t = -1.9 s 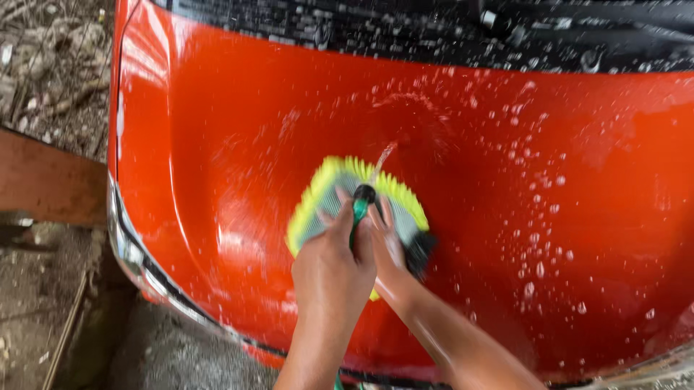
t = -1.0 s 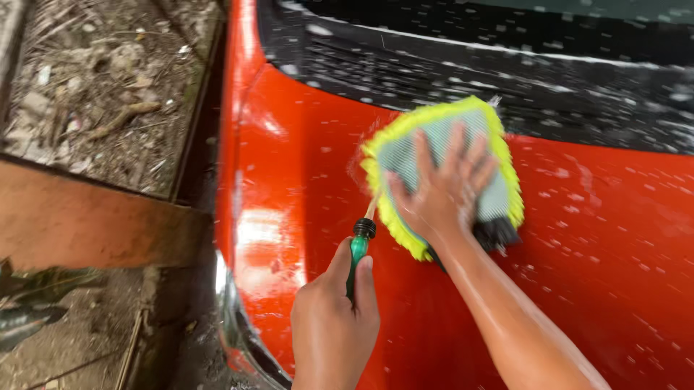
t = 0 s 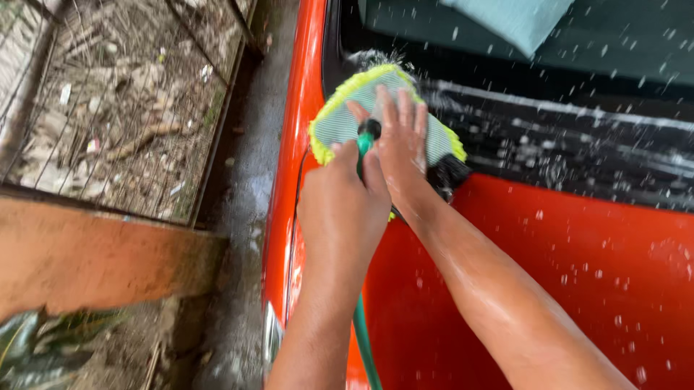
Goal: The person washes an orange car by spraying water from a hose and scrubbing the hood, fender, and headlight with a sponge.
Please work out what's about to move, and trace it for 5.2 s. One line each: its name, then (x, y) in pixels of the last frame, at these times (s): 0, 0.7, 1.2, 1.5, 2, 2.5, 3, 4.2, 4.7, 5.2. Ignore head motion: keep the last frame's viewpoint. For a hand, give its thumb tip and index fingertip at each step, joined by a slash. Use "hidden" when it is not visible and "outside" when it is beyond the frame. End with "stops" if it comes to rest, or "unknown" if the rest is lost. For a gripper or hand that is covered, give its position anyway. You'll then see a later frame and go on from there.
yellow and gray wash mitt: (385, 132) (455, 122) (656, 180) (580, 164) (582, 245) outside outside outside outside outside
green hose with black nozzle: (367, 140) (434, 155) (592, 204) outside outside (693, 387) outside outside outside outside
left hand: (372, 157)/(361, 155) (439, 164)/(425, 161) (595, 219)/(569, 219) outside/(685, 236) outside outside/(675, 376) outside outside outside outside
right hand: (344, 142)/(359, 102) (410, 128)/(426, 98) (607, 158)/(642, 135) (560, 180)/(572, 151) (574, 260)/(585, 225) outside outside outside outside/(584, 373) (483, 379)/(520, 347)

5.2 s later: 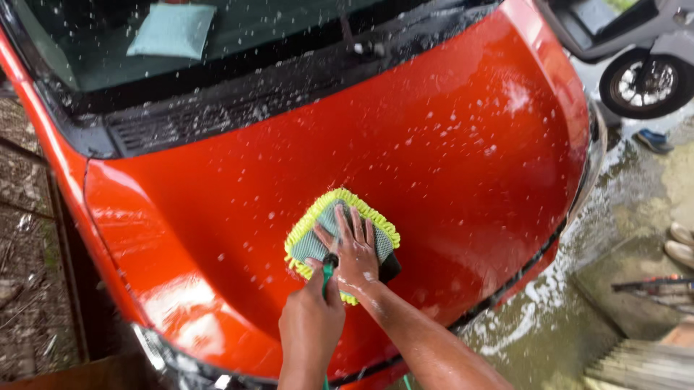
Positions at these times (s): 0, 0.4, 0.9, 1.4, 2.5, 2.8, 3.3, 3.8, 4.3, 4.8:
yellow and gray wash mitt: (342, 243) (333, 232) (277, 299) (194, 283) (153, 233) (98, 146) (100, 192) (92, 133) (133, 175) (182, 137)
green hose with black nozzle: (327, 270) (249, 330) (203, 373) (112, 356) (33, 237) (18, 187) (41, 189) outside (59, 194) (70, 207)
left hand: (335, 282)/(326, 274) (254, 342)/(247, 329) (207, 385)/(201, 380) (114, 373)/(109, 360) (25, 251)/(34, 246) (15, 199)/(21, 194) (33, 199)/(42, 189) outside/(3, 196) (50, 206)/(60, 191) (62, 218)/(71, 207)
right hand: (313, 257)/(321, 222) (293, 231)/(312, 203) (250, 334)/(246, 293) (173, 303)/(154, 268) (133, 240)/(122, 212) (57, 156)/(57, 117) (74, 199)/(71, 168) (74, 161)/(51, 131) (96, 189)/(123, 154) (143, 130)/(181, 110)

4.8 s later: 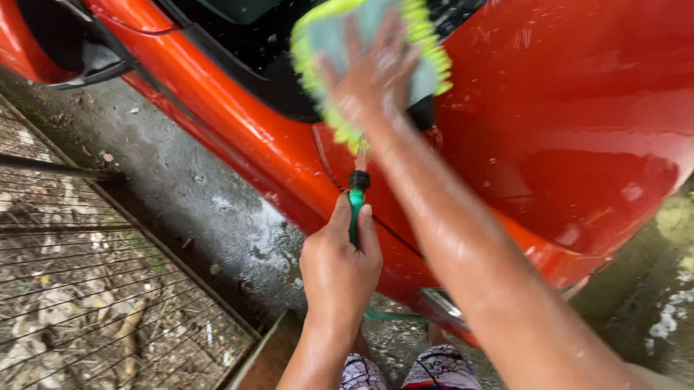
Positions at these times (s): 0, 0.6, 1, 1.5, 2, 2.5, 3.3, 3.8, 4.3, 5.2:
yellow and gray wash mitt: (371, 63) (433, 212) (525, 282) (458, 277) (467, 298) (525, 298) (507, 303) (495, 299) (465, 322) (562, 270)
green hose with black nozzle: (357, 194) (453, 269) (471, 315) (468, 338) (490, 363) (535, 358) (543, 360) (534, 369) outside (552, 335)
left hand: (367, 210)/(348, 194) (463, 284)/(439, 263) (482, 331)/(459, 310) (478, 354)/(456, 328) (500, 382)/(480, 357) (543, 371)/(524, 352) (550, 371)/(531, 357) (550, 379)/(524, 362) outside/(475, 386) (563, 348)/(538, 331)
right hand: (321, 69)/(351, 22) (404, 249)/(411, 205) (488, 327)/(495, 285) (422, 319)/(428, 290) (432, 317)/(446, 298) (502, 311)/(522, 311) (489, 338)/(487, 318) (466, 327)/(471, 303) (457, 328)/(425, 314) (537, 283)/(577, 258)

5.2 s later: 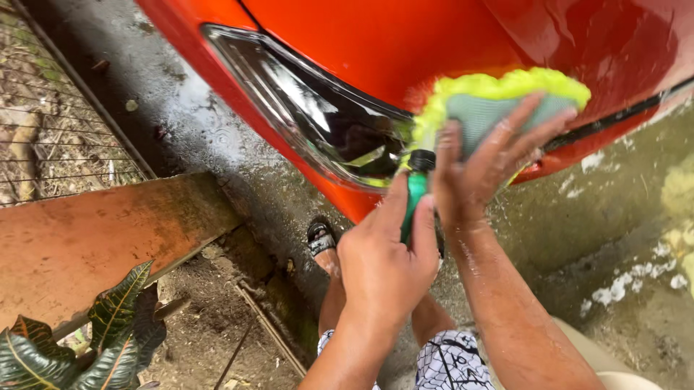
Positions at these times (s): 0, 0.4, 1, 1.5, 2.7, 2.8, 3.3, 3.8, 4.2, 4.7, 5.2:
yellow and gray wash mitt: (493, 117) outside outside outside outside outside (577, 71) outside outside outside outside
green hose with black nozzle: (418, 179) (188, 124) outside (324, 63) outside outside outside outside outside outside outside
left hand: (425, 199)/(400, 169) (208, 147)/(176, 116) (39, 14)/outside (338, 98)/(316, 53) outside outside outside outside outside outside outside
right hand: (449, 131)/(524, 101) (214, 40)/outside outside outside (640, 0)/outside outside (520, 117)/(563, 59) (693, 49)/outside outside outside outside

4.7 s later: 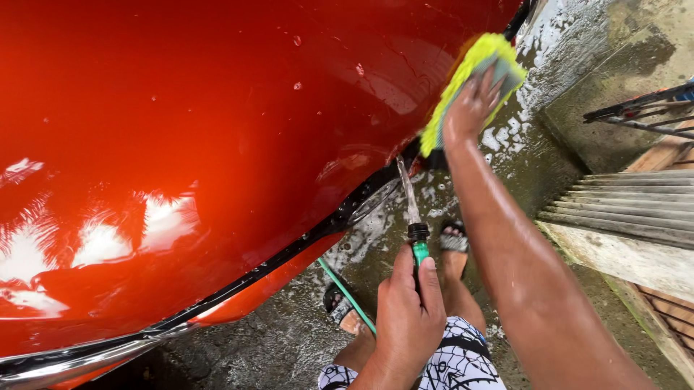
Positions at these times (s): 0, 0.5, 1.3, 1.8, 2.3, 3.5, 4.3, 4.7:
yellow and gray wash mitt: (472, 92) (479, 93) (497, 71) (397, 171) (245, 285) (137, 305) (78, 307) (140, 323)
green hose with black nozzle: (420, 247) (505, 170) (528, 151) (411, 225) (267, 347) outside outside outside
left hand: (429, 260)/(427, 253) (519, 179)/(506, 169) (542, 158)/(522, 149) (423, 235)/(407, 223) (276, 359)/(278, 337) outside outside outside
right hand: (466, 90)/(479, 73) (472, 84)/(491, 63) (489, 68)/(520, 53) (384, 221)/(364, 209) (281, 308)/(243, 326) (142, 331)/(104, 333) (71, 333)/(38, 325) (141, 347)/(119, 344)

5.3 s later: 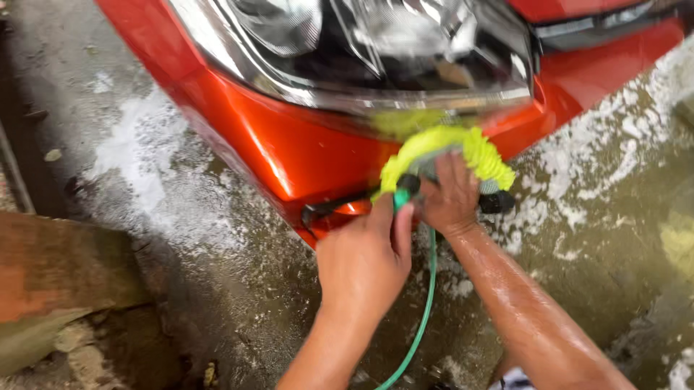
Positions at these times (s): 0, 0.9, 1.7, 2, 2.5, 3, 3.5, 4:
yellow and gray wash mitt: (445, 167) (437, 177) (365, 205) (336, 213) (336, 203) (387, 216) (433, 191) (421, 200)
green hose with black nozzle: (402, 195) (414, 221) (325, 259) (317, 261) (291, 261) (355, 264) (409, 257) (412, 255)
left hand: (406, 208)/(388, 195) (418, 230)/(405, 213) (326, 272)/(317, 256) (320, 274)/(311, 259) (294, 270)/(286, 256) (357, 274)/(347, 260) (409, 268)/(398, 253) (414, 268)/(402, 253)
right hand: (400, 192)/(411, 171) (440, 173)/(480, 169) (340, 209)/(362, 189) (338, 212)/(350, 198) (315, 216)/(324, 202) (378, 222)/(384, 212) (446, 183)/(462, 179) (433, 194)/(455, 184)

